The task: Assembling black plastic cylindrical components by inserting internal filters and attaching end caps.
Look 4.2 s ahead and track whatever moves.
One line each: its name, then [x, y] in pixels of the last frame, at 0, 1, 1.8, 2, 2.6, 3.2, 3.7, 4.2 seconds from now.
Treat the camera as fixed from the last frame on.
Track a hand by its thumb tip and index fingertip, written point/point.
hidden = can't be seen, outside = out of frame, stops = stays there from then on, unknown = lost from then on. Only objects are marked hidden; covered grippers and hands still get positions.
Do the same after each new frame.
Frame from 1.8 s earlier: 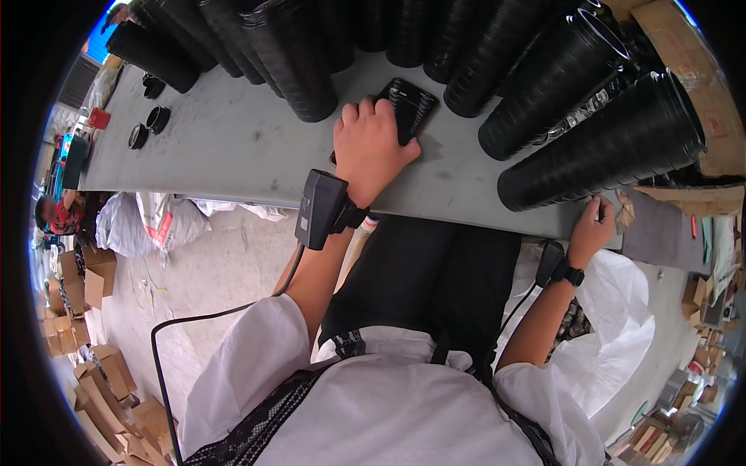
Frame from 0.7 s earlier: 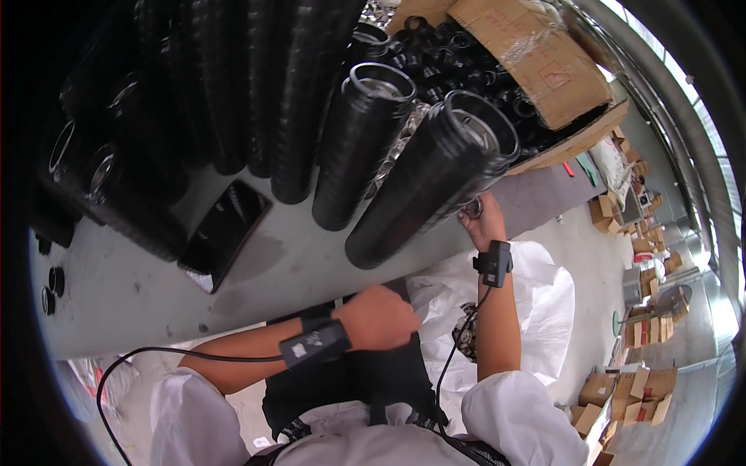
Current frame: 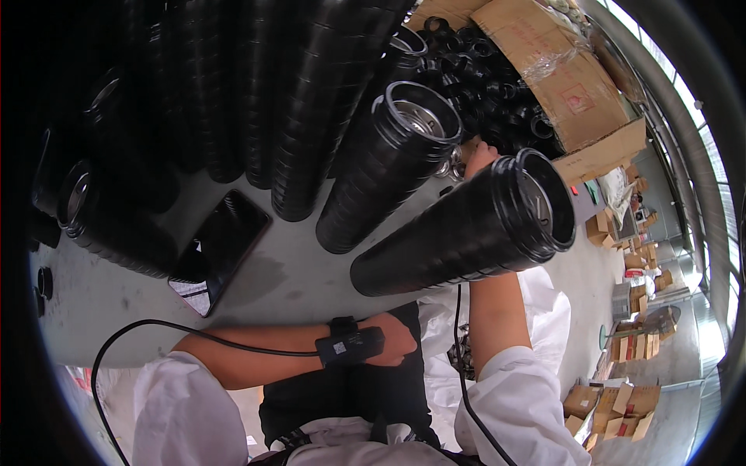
large cardboard box: [542, 99] [542, 99] [542, 99] [542, 99] [542, 99] [566, 120] [564, 138] [564, 138]
right hand: [473, 147]/[481, 140] [487, 219]/[493, 208] [477, 246]/[489, 226] [462, 260]/[476, 248] [481, 199]/[493, 179] [534, 186]/[546, 185] [512, 184]/[523, 175] [480, 222]/[487, 193]

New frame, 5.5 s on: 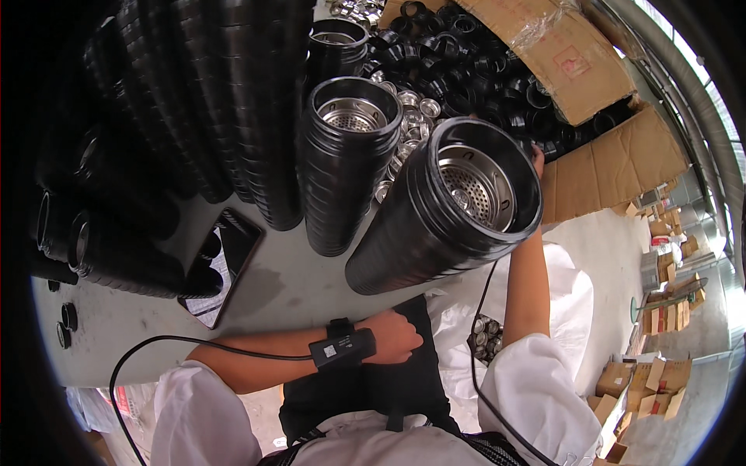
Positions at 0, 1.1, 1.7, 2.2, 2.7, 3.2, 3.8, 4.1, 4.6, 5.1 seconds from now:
large cardboard box: [554, 99] [565, 110] [576, 122] stops
black plastic threaded ring: hidden hidden [526, 133] [526, 146] [534, 192] [536, 214] [548, 242] [528, 231] [495, 219] [496, 218]
right hand: [507, 149]/[531, 142] [557, 174]/[573, 177] [517, 134]/[533, 122] [538, 132]/[529, 132] [550, 188]/[542, 172] [555, 208]/[544, 193] [539, 243]/[531, 230] [535, 234]/[532, 228] [517, 204]/[517, 196] [458, 164]/[464, 148]

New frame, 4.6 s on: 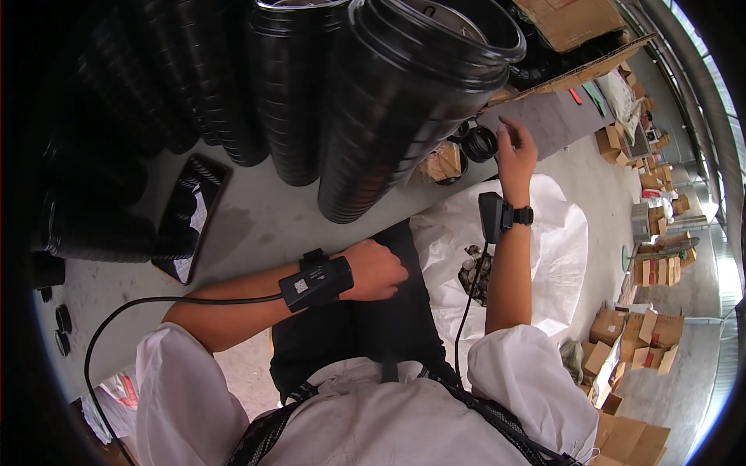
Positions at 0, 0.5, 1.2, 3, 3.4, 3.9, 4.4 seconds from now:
right hand: [501, 129]/[501, 121] [437, 92]/[443, 77] [460, 135]/[467, 126] [429, 137]/[428, 122] [457, 173]/[465, 150] [442, 160]/[452, 141] [420, 76]/[431, 72]

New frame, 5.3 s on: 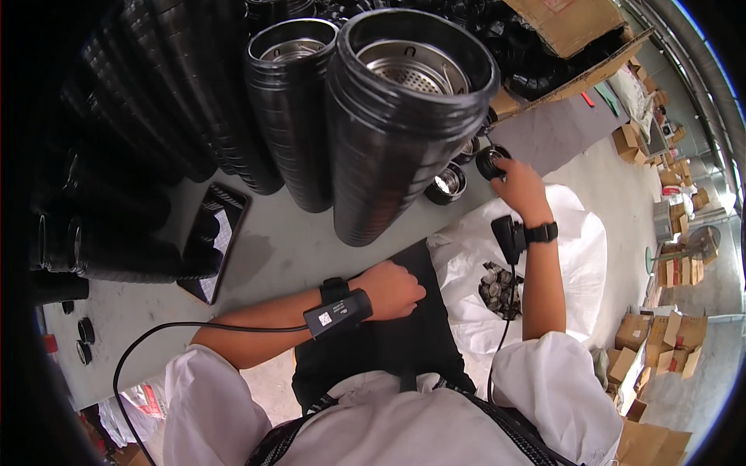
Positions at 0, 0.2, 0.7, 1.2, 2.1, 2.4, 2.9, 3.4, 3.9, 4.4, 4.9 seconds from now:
right hand: [497, 180]/[495, 166] [490, 168]/[494, 163] [461, 118]/[461, 111] [434, 97]/[434, 90] [454, 120]/[445, 115] [461, 123]/[448, 115] [453, 108]/[449, 109] [456, 118]/[441, 111] [432, 95]/[436, 86] [424, 114]/[428, 101] [469, 74]/[468, 74]

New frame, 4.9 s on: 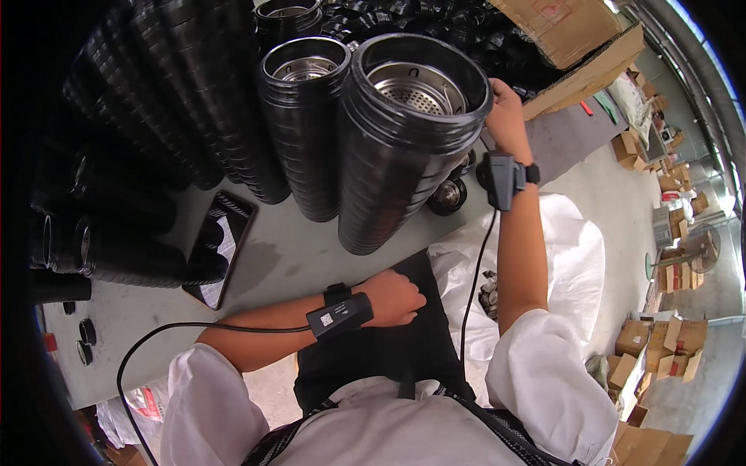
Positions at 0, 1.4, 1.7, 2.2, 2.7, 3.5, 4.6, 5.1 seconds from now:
black plastic threaded ring: hidden [491, 87] [518, 112] [480, 206] [474, 190] [469, 195] stops
right hand: [472, 86]/[471, 86] [492, 85]/[501, 80] [510, 106]/[505, 106] [489, 222]/[497, 203] [488, 216]/[483, 182] [467, 185]/[477, 169] [487, 211]/[483, 190] [479, 89]/[478, 76]

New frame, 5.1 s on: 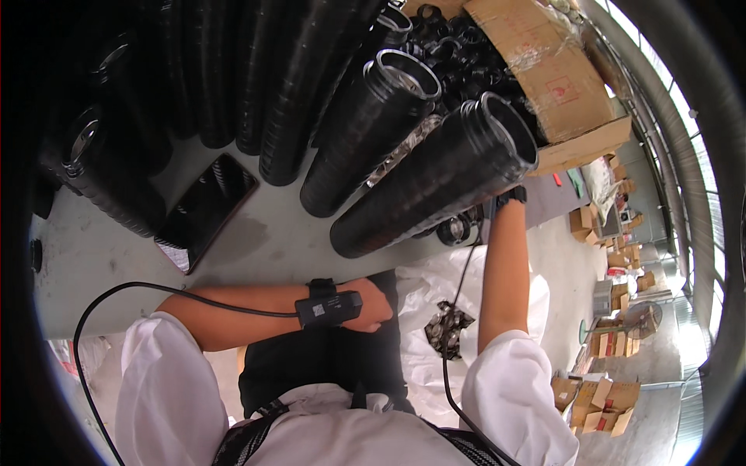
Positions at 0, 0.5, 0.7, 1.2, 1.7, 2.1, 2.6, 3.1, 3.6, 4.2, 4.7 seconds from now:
large cardboard box: [542, 93] [541, 115] stops
black plastic threaded ring: hidden hidden hidden hidden [518, 136] [506, 137] [512, 146] [531, 188] [409, 243] [454, 222] [429, 233]
right hand: [472, 139]/[473, 127] [518, 176]/[539, 171] [524, 151]/[555, 144] [524, 146]/[541, 143] [506, 139]/[529, 125] [494, 140]/[521, 126] [496, 135]/[510, 126] [541, 200]/[543, 181] [405, 253]/[416, 217] [457, 232]/[476, 215] [429, 233]/[442, 220]

